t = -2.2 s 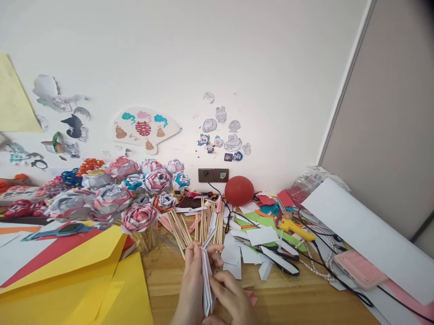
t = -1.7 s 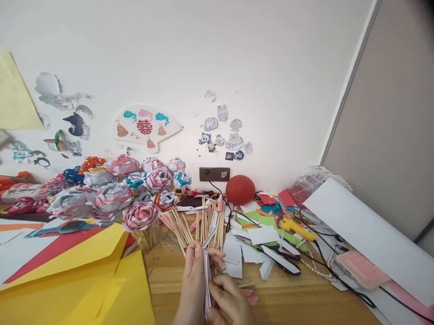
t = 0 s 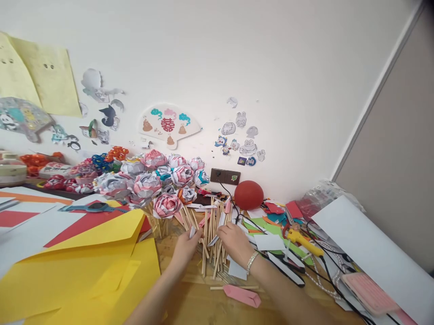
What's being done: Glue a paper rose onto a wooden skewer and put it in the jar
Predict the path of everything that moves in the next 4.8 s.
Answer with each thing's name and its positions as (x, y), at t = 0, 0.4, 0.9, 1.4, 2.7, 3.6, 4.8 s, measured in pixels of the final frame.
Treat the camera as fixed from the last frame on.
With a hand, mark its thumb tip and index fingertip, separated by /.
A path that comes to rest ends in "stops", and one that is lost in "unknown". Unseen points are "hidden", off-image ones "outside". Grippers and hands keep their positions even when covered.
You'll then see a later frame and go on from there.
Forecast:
stack of folded white and pink paper petals: (193, 234) (189, 234) (187, 237) (192, 246) (194, 239) (194, 235) (183, 230)
folded white paper petal: (213, 240) (211, 233) (204, 238) (210, 256) (214, 234) (210, 234) (196, 236)
left hand: (204, 228)/(201, 238) (203, 229)/(200, 235) (202, 224)/(198, 233) (203, 247)/(208, 250) (207, 226)/(203, 237) (208, 227)/(206, 237) (192, 224)/(187, 236)
right hand: (223, 238)/(217, 238) (216, 231)/(215, 234) (223, 224)/(217, 220) (235, 231)/(225, 229) (240, 229)/(238, 230) (217, 237)/(208, 236) (202, 223)/(198, 226)

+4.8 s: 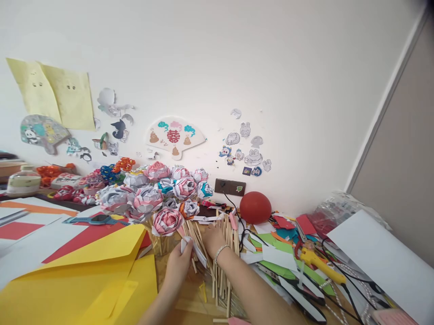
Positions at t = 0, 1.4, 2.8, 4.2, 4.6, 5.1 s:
stack of folded white and pink paper petals: (185, 246) (193, 251) (193, 251) (204, 255) (206, 258) (209, 260)
folded white paper petal: (199, 254) (209, 252) (206, 255) (218, 265) (220, 266) hidden
folded pink paper petal: hidden (212, 241) (207, 250) (218, 259) (220, 261) (221, 265)
folded white paper petal: hidden hidden (246, 239) (232, 237) (232, 240) (231, 235)
left hand: (195, 239)/(189, 253) (206, 241)/(203, 251) (206, 240)/(202, 256) (220, 249)/(210, 261) (222, 251)/(212, 264) (224, 255)/(215, 265)
right hand: (205, 238)/(201, 241) (214, 240)/(206, 238) (246, 251)/(247, 252) (231, 233)/(228, 229) (235, 245)/(231, 234) (221, 249)/(226, 239)

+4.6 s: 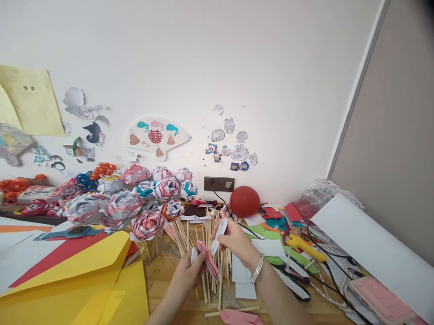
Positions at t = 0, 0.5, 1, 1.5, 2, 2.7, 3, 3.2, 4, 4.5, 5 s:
stack of folded white and pink paper petals: (195, 257) (197, 259) (190, 257) (188, 261) (181, 260) (180, 252) (182, 254) (176, 253) (169, 251) (169, 253) (175, 251)
folded pink paper petal: (208, 258) (210, 262) (207, 255) (205, 247) (199, 244) (194, 245) (195, 247) (190, 246) (187, 247) (188, 250) hidden
folded white paper petal: (219, 237) (219, 232) (217, 231) (215, 234) (208, 240) (199, 243) (197, 247) (198, 251) (194, 252) (192, 254) hidden
left hand: (210, 249)/(201, 263) (212, 252)/(204, 263) (205, 245)/(201, 263) (201, 244)/(205, 259) (193, 239)/(195, 254) (195, 240)/(199, 254) (199, 243)/(195, 250) (195, 239)/(179, 230) (187, 238)/(180, 231) (188, 239)/(178, 236) (192, 241)/(184, 241)
right hand: (222, 241)/(218, 230) (209, 247)/(214, 236) (212, 224)/(215, 232) (215, 225)/(214, 230) (203, 236)/(204, 238) (208, 241)/(206, 246) (207, 246)/(205, 249) (200, 250)/(197, 246) (197, 264)/(188, 247) (193, 266)/(185, 247) (198, 255)/(194, 258)

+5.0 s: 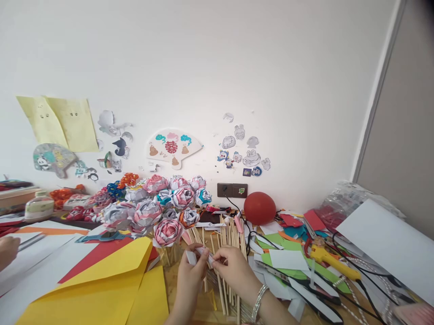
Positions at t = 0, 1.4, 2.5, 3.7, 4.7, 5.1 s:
stack of folded white and pink paper petals: (193, 257) (198, 259) (197, 258) (195, 273) (192, 260) (189, 256)
left hand: (208, 249)/(201, 248) (200, 248)/(207, 252) (198, 243)/(205, 251) (191, 251)/(194, 250) (193, 245)/(195, 252) (201, 246)/(193, 263)
right hand: (214, 263)/(211, 265) (211, 264)/(204, 264) (202, 262)/(198, 273) (200, 287)/(196, 286) (217, 233)/(217, 235) (209, 231)/(210, 224)

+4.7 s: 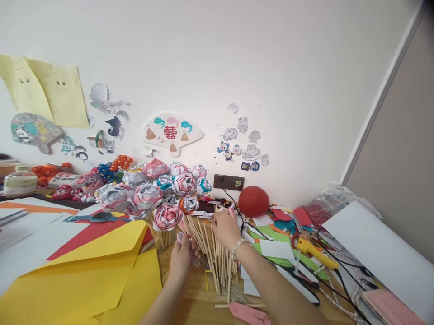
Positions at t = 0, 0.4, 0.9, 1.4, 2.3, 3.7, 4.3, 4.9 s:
stack of folded white and pink paper petals: (187, 246) (184, 241) (187, 243) (196, 243) (197, 242) (213, 252) (218, 255) (210, 250)
folded white paper petal: (205, 215) (205, 215) (205, 216) (213, 234) (208, 242) (220, 240) (226, 246) (224, 254)
left hand: (188, 232)/(190, 239) (197, 233)/(188, 248) (198, 234)/(189, 248) (209, 238)/(202, 249) (211, 238)/(205, 252) (224, 253)/(224, 257) (229, 257)/(224, 267) (226, 249)/(220, 259)
right hand: (213, 222)/(212, 224) (203, 220)/(205, 213) (205, 217)/(206, 212) (214, 236)/(212, 236) (216, 248)/(212, 251) (222, 244)/(223, 245) (224, 234)/(222, 238) (224, 237)/(222, 242)

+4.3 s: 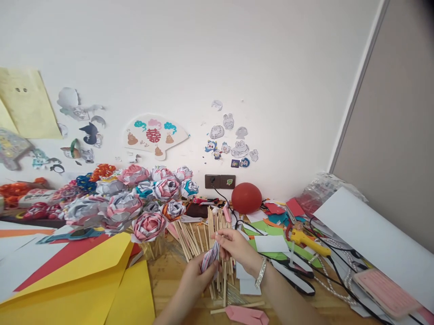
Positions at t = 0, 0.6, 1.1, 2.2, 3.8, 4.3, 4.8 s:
stack of folded white and pink paper petals: (210, 258) (201, 254) (196, 250) (191, 248) (201, 253) (200, 247) (199, 248)
folded white paper petal: (216, 248) (214, 257) (206, 250) (202, 250) hidden hidden hidden
wide folded pink paper petal: (247, 316) (247, 316) (247, 316) (207, 247) (212, 254) (207, 249) (205, 249)
left hand: (221, 259)/(217, 270) (217, 252)/(213, 262) (210, 245)/(209, 259) (203, 241)/(201, 259) (216, 249)/(210, 269) (212, 247)/(202, 264) (212, 247)/(203, 261)
right hand: (215, 235)/(214, 240) (214, 239)/(213, 244) (226, 285)/(229, 271) (215, 254)/(205, 247) (210, 244)/(212, 243) (242, 224)/(242, 224) unknown

